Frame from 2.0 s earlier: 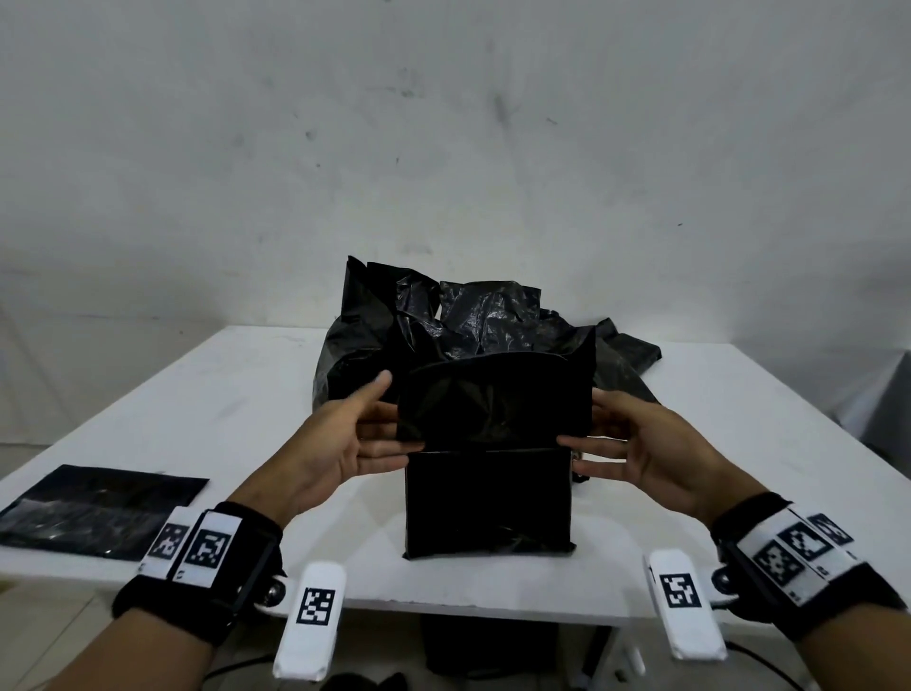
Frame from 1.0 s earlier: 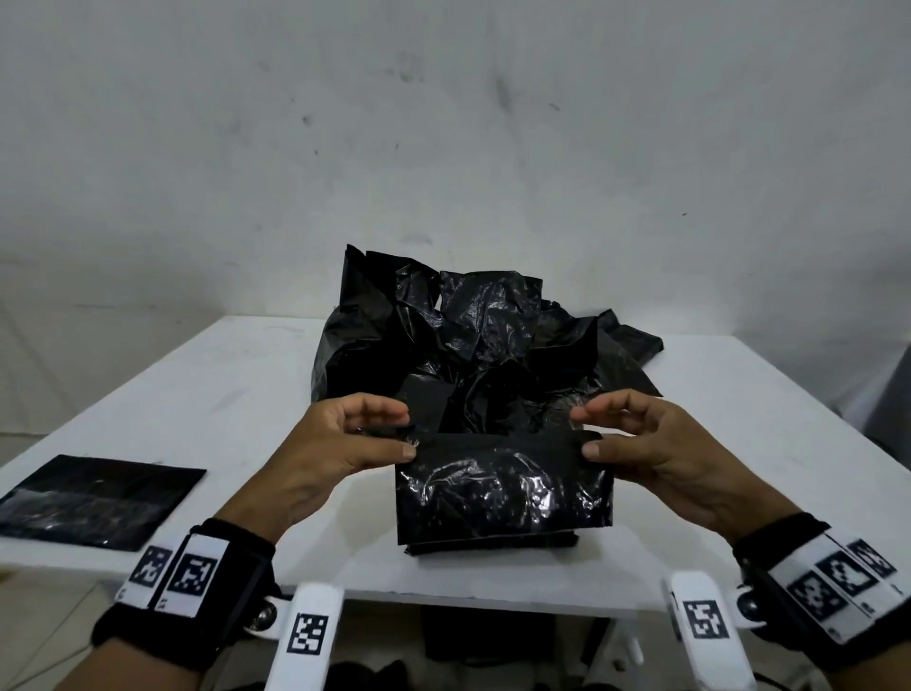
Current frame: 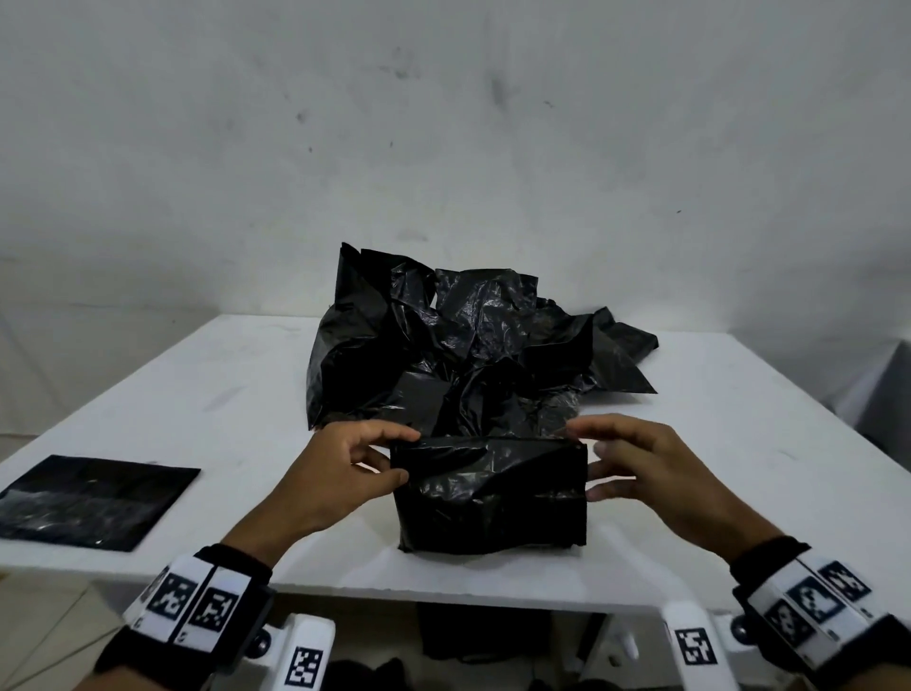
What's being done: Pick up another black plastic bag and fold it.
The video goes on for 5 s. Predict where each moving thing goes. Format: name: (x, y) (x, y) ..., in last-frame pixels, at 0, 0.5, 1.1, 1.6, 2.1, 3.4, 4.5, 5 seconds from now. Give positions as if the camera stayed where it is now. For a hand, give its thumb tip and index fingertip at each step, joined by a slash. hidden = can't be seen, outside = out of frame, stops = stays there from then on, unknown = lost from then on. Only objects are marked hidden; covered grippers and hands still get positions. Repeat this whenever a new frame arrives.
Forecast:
black plastic bag: (490, 494) (498, 494) (488, 495) (483, 503) (476, 509) (442, 496) (412, 472) (421, 461)
left hand: (407, 478)/(420, 438) (408, 481)/(420, 437) (404, 479)/(416, 434) (487, 478)/(508, 431) (473, 497)/(502, 442) (435, 515)/(444, 436) (399, 492)/(392, 411) (419, 499)/(416, 422)
right hand: (590, 453)/(567, 431) (589, 452)/(566, 440) (545, 474)/(539, 437) (536, 483)/(535, 438) (532, 477)/(541, 431) (428, 370)/(441, 369) (483, 364)/(477, 356) (467, 355)/(483, 349)

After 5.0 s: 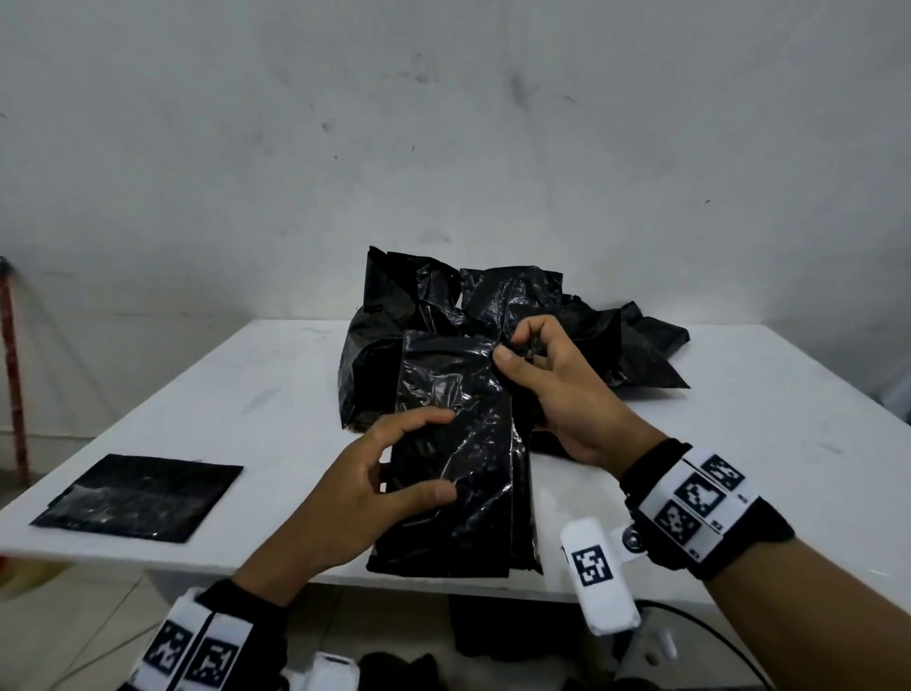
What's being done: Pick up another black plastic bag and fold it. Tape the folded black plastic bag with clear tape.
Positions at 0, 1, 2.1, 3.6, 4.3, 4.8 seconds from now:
black plastic bag: (455, 456) (418, 379) (446, 441) (806, 597) (783, 607) (802, 613)
strip of clear tape: hidden hidden hidden outside (903, 672) outside
left hand: (455, 492)/(450, 417) (449, 422)/(405, 347) (448, 488)/(431, 382) (825, 662)/(809, 518) (786, 662)/(790, 530) (827, 678)/(815, 539)
right hand: (497, 352)/(513, 346) (405, 493)/(480, 433) (470, 469)/(459, 405) outside outside outside

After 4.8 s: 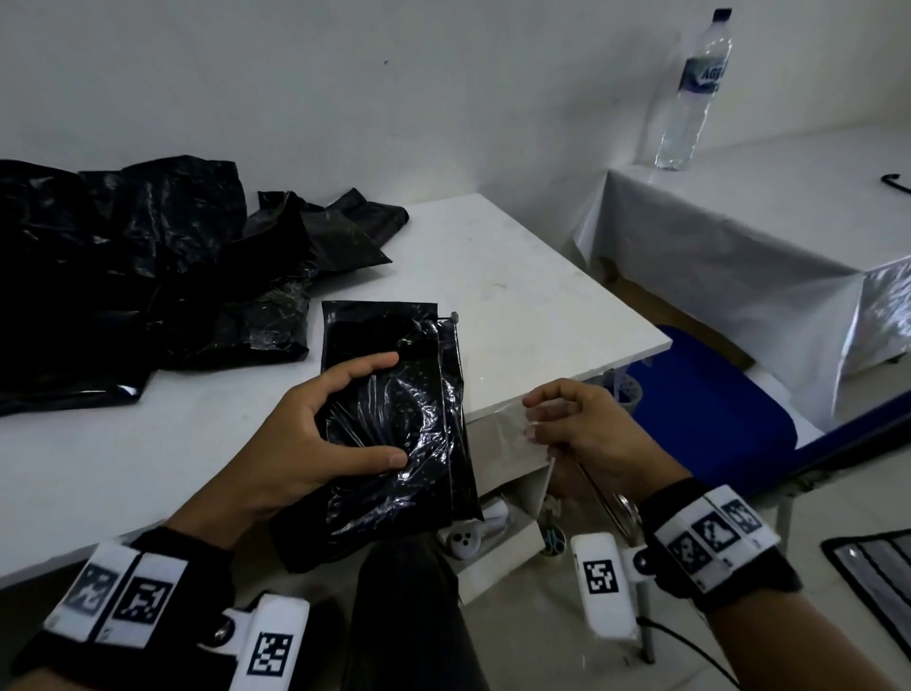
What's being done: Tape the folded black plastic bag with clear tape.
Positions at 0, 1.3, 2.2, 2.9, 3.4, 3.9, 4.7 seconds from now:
black plastic bag: (387, 427) (308, 351) (183, 352) (116, 350) (114, 341) (111, 327) (103, 325)
strip of clear tape: (520, 425) (447, 275) (241, 293) (179, 310) (173, 311) (176, 300) (156, 291)
left hand: (403, 470)/(401, 361) (315, 391)/(304, 294) (207, 394)/(185, 275) (142, 396)/(106, 263) (144, 391)/(103, 257) (135, 375)/(92, 240) (129, 377)/(93, 244)
right hand: (527, 436)/(523, 408) (471, 266)/(457, 216) (263, 348)/(249, 233) (207, 360)/(174, 243) (189, 357)/(157, 236) (193, 365)/(151, 229) (172, 364)/(144, 310)

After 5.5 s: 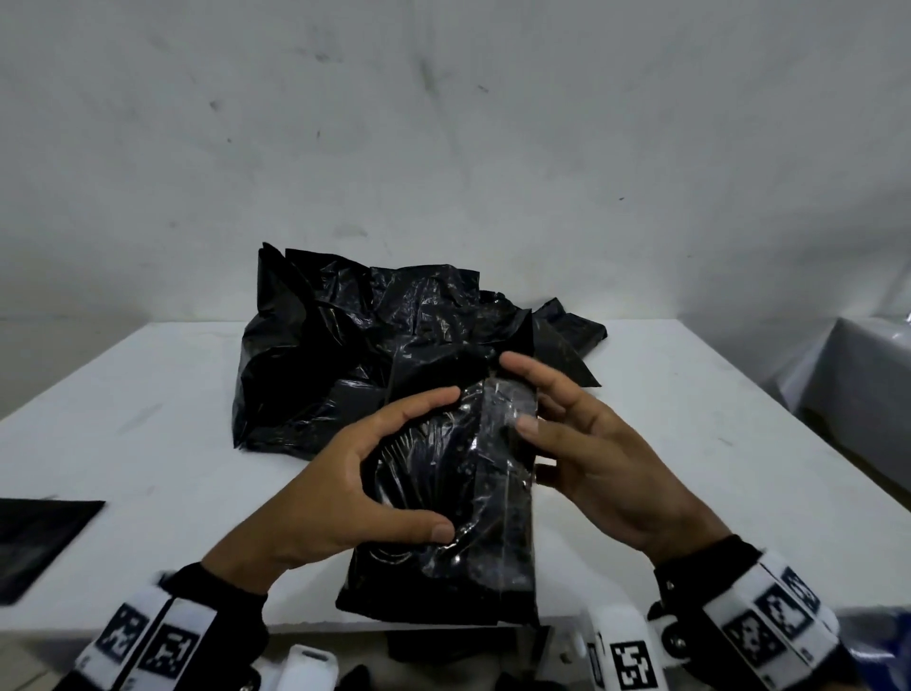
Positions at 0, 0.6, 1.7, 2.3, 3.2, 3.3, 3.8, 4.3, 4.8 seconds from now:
black plastic bag: (450, 482) (441, 390) (399, 445) (380, 442) (359, 533) (355, 534) (359, 545) (359, 540) (368, 536)
strip of clear tape: (503, 470) (445, 427) (386, 476) (354, 472) (374, 554) (371, 556) (356, 566) (357, 558) (368, 555)
left hand: (449, 534)/(462, 394) (405, 417)/(337, 359) (333, 428)/(311, 395) (404, 519)/(287, 382) (378, 573)/(378, 513) (381, 578)/(383, 512) (360, 565)/(356, 510) (369, 560)/(360, 504) (368, 563)/(362, 504)
right hand: (516, 426)/(504, 356) (516, 412)/(536, 379) (482, 443)/(515, 404) (464, 448)/(505, 407) (415, 517)/(444, 461) (368, 562)/(392, 493) (375, 591)/(410, 510) (389, 561)/(396, 504) (397, 558)/(419, 498)

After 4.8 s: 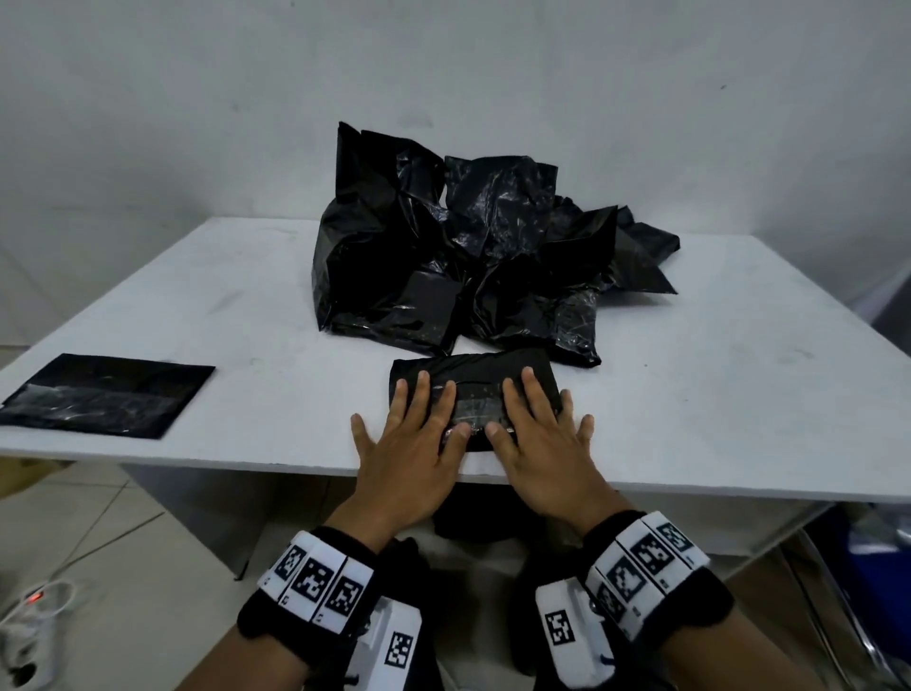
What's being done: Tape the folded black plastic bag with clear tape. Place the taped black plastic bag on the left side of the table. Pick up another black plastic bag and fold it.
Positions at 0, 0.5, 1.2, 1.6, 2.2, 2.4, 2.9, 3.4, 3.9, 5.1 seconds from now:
black plastic bag: (475, 398) (471, 394) (466, 395) (371, 372) (125, 372) (118, 378) (114, 369) (106, 361) (87, 362) (87, 362)
strip of clear tape: (477, 413) (471, 409) (467, 411) (367, 393) (109, 389) (102, 396) (104, 384) (97, 374) (71, 373) (71, 373)
black plastic bag: (394, 296) (394, 296) (394, 296) (394, 296) (394, 296) (394, 296) (394, 296) (394, 296) (394, 296) (407, 333)
left hand: (465, 427)/(452, 380) (453, 419)/(430, 376) (402, 393)/(392, 366) (282, 377)/(283, 352) (36, 370)/(24, 347) (33, 376)/(26, 356) (75, 384)/(64, 354) (81, 373)/(49, 332) (249, 351)/(236, 327) (400, 357)/(344, 337)
right hand: (489, 426)/(504, 379) (496, 409)/(519, 369) (534, 398)/(522, 399) (438, 380)/(440, 363) (148, 379)/(173, 366) (134, 387)/(167, 369) (130, 381)/(161, 347) (129, 369)/(161, 339) (285, 355)/(284, 341) (438, 351)/(457, 333)

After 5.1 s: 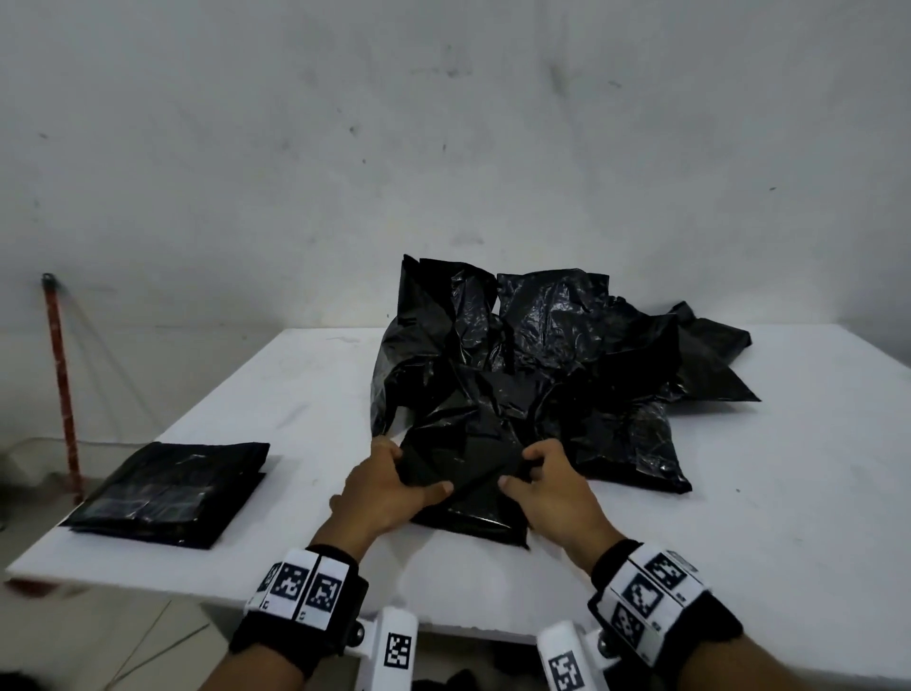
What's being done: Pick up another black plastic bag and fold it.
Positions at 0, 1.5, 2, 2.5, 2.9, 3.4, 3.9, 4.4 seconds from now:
black plastic bag: (467, 459) (542, 440) (539, 448) (523, 456) (521, 454) (530, 442) stops
left hand: (461, 488)/(403, 460) (473, 432)/(464, 441) (477, 436)/(477, 432) (476, 441)/(474, 430) (474, 445)/(466, 425) (471, 443)/(467, 428) (463, 441)/(459, 431) (458, 441)/(455, 426)
right hand: (500, 479)/(519, 457) (636, 400)/(647, 409) (501, 322)/(527, 306) (427, 340)/(450, 346) (420, 343)/(443, 347) (453, 288)/(484, 285) (645, 383)/(643, 361) (603, 445)/(609, 439)

